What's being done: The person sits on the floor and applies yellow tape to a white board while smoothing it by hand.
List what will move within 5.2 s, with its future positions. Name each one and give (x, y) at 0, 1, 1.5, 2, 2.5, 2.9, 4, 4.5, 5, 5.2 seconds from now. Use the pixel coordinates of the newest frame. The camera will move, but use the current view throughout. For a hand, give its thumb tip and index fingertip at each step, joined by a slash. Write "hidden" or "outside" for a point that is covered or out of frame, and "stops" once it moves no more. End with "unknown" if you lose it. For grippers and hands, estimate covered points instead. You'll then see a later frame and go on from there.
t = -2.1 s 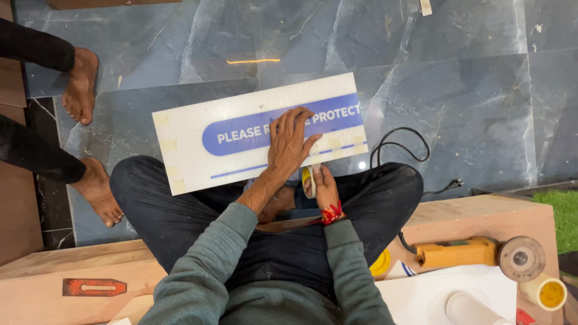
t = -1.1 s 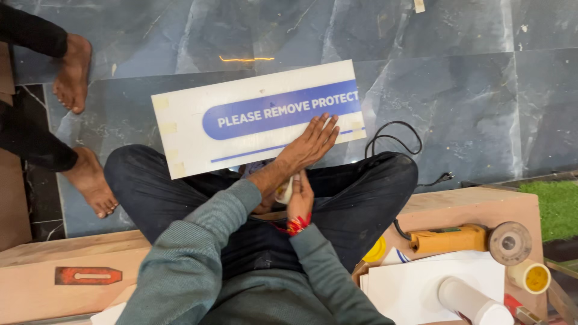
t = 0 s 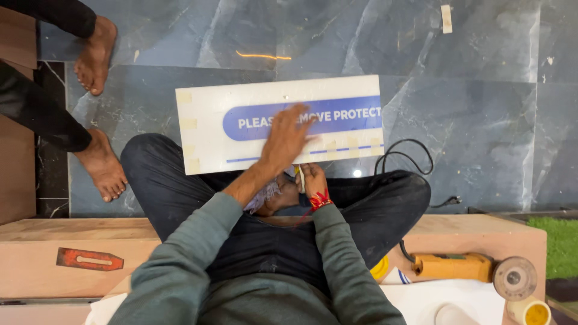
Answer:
roll of yellow masking tape: (300, 179) (284, 200) (273, 183) (267, 190) (260, 197) (253, 205) hidden (235, 206) (222, 195) (224, 185)
left hand: (313, 142)/(317, 117) (285, 201)/(276, 189) (278, 149)/(261, 131) (283, 162)/(292, 140) (284, 160)/(287, 143) (247, 188)/(238, 183) (262, 160)/(269, 138) (230, 208)/(219, 194) (216, 158)/(206, 155) (217, 147)/(187, 119)
right hand: (303, 162)/(297, 167) (287, 205)/(302, 178) (277, 170)/(273, 171) (277, 167)/(276, 160) (259, 185)/(261, 172) (254, 200)/(265, 177) (257, 172)/(259, 163) (236, 206)/(247, 178) (222, 178)/(230, 166) (226, 178)/(226, 170)

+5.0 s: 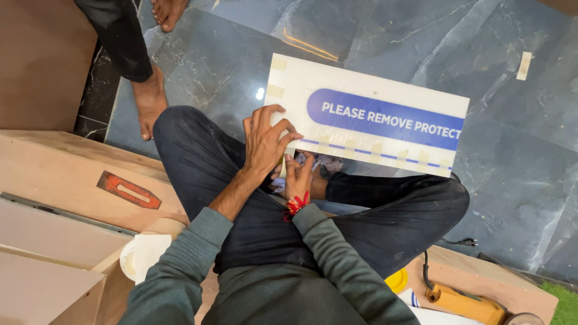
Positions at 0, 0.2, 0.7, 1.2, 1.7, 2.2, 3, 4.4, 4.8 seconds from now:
roll of yellow masking tape: (281, 171) (282, 162) (280, 170) (278, 178) (508, 172) (462, 139) (457, 144) (477, 139) (487, 137)
left hand: (301, 135)/(292, 129) (303, 124)/(287, 89) (298, 154)/(315, 131) (299, 149)/(317, 130) (320, 121)/(314, 81) (409, 113)/(413, 83) (350, 91)/(339, 54) (349, 78)/(341, 42) (439, 100)/(442, 68)
right hand: (288, 155)/(296, 146) (287, 155)/(288, 149) (293, 157)/(290, 155) (290, 164)/(281, 160) (475, 160)/(501, 148) (485, 134)/(457, 127) (476, 147)/(464, 138) (484, 139)/(476, 136) (496, 137)/(482, 130)

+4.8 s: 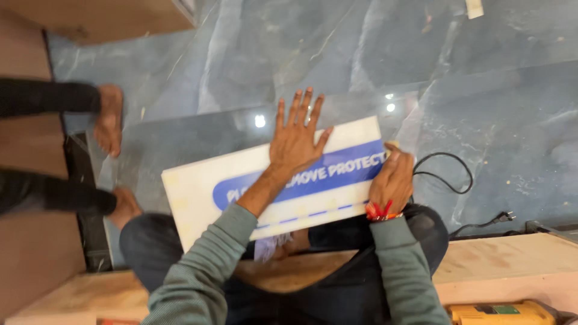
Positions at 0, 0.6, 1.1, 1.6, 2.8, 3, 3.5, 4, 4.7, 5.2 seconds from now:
roll of yellow masking tape: (392, 151) (390, 162) (385, 157) (421, 147) (393, 165) (394, 169) (397, 173) (395, 172) (393, 191) (334, 249)
left hand: (330, 127)/(319, 92) (400, 112)/(393, 75) (222, 161)/(194, 134) (394, 140)/(390, 103) (210, 159)/(204, 157) (207, 163)/(199, 157) (186, 217)/(178, 204) (190, 204)/(180, 192) (183, 209)/(162, 197) (330, 252)/(326, 226)
right hand: (398, 151)/(388, 142) (386, 148)/(386, 145) (387, 152)/(381, 147) (420, 158)/(420, 138) (378, 158)/(388, 148) (380, 164)/(388, 156) (382, 163)/(390, 156) (380, 164)/(389, 154) (378, 186)/(396, 173) (321, 255)/(369, 217)

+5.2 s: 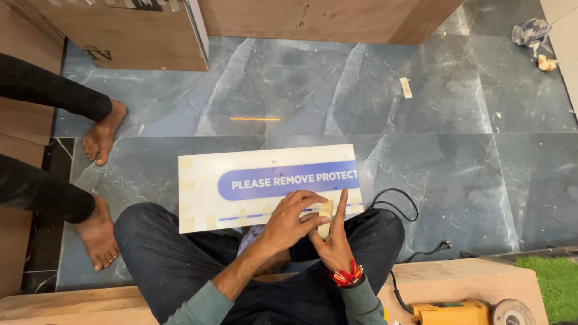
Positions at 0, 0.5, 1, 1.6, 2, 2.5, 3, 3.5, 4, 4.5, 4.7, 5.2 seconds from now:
roll of yellow masking tape: (325, 219) (341, 224) (350, 190) (351, 185) (349, 179) (354, 178) (376, 181) (359, 192) (355, 194) (353, 191) (356, 194) (332, 207)
left hand: (322, 219)/(319, 200) (322, 110)/(320, 108) (343, 162)/(341, 154) (350, 142)/(346, 134) (352, 152)/(345, 132) (347, 157)/(338, 132) (350, 165)/(340, 139) (344, 144)/(335, 146) (338, 143)/(333, 147) (347, 145)/(339, 144) (340, 146)/(337, 136) (335, 167)/(326, 165)
right hand: (313, 228)/(352, 188) (331, 195)/(327, 203) (349, 167)/(342, 171) (348, 163)/(338, 171) (351, 162)/(342, 164) (348, 156)/(341, 168) (359, 180)/(358, 173) (337, 195)/(336, 187) (334, 195)/(333, 189) (333, 198)/(332, 177) (342, 200)/(370, 175) (329, 192)/(334, 181)

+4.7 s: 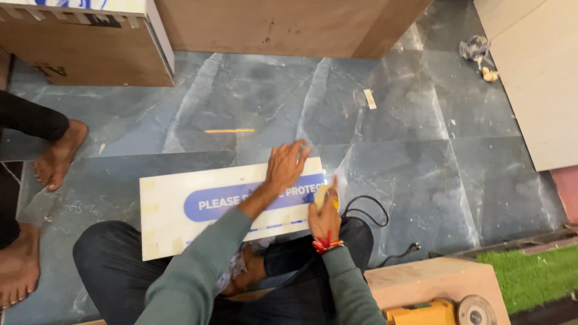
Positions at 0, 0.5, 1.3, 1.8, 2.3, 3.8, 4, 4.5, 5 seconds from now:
roll of yellow masking tape: (326, 199) (305, 213) (300, 188) (323, 216) (292, 293) (280, 190) (283, 190) (280, 191) (279, 201)
left hand: (310, 153)/(307, 143) (305, 173)/(297, 172) (299, 164)/(288, 145) (304, 171)/(291, 146) (300, 153)/(293, 152) (280, 154)/(270, 152) (281, 156)/(271, 155) (275, 167)/(271, 156) (275, 181)/(263, 148)
right hand: (314, 205)/(338, 179) (301, 198)/(306, 187) (298, 170)/(290, 176) (330, 204)/(320, 202) (299, 288)/(294, 262) (276, 184)/(271, 180) (275, 186)/(275, 179) (274, 192)/(265, 176) (274, 193)/(277, 173)

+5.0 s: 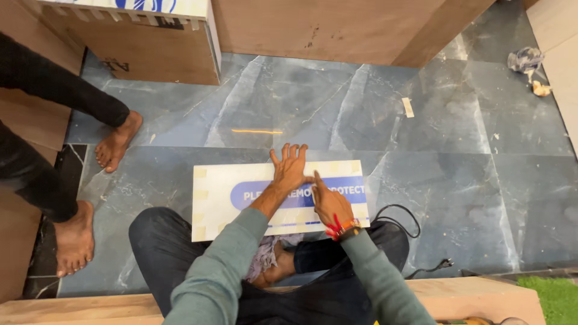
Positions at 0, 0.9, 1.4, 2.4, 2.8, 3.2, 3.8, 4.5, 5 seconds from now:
roll of yellow masking tape: (318, 200) (297, 217) (298, 198) (326, 271) (297, 243) (266, 225) (273, 193) (282, 264) (282, 295)
left hand: (315, 181)/(306, 148) (298, 165)/(288, 161) (301, 174)/(288, 150) (295, 164)/(281, 159) (297, 144)/(291, 143) (269, 195)/(263, 193) (279, 174)/(269, 147) (274, 189)/(268, 146) (274, 164)/(267, 163)
right hand: (314, 192)/(318, 173) (294, 197)/(285, 201) (296, 179)/(288, 178) (326, 265)/(328, 246) (297, 252)/(317, 213) (266, 220)/(269, 203) (276, 176)/(264, 176) (292, 245)/(286, 236) (284, 286)/(280, 265)

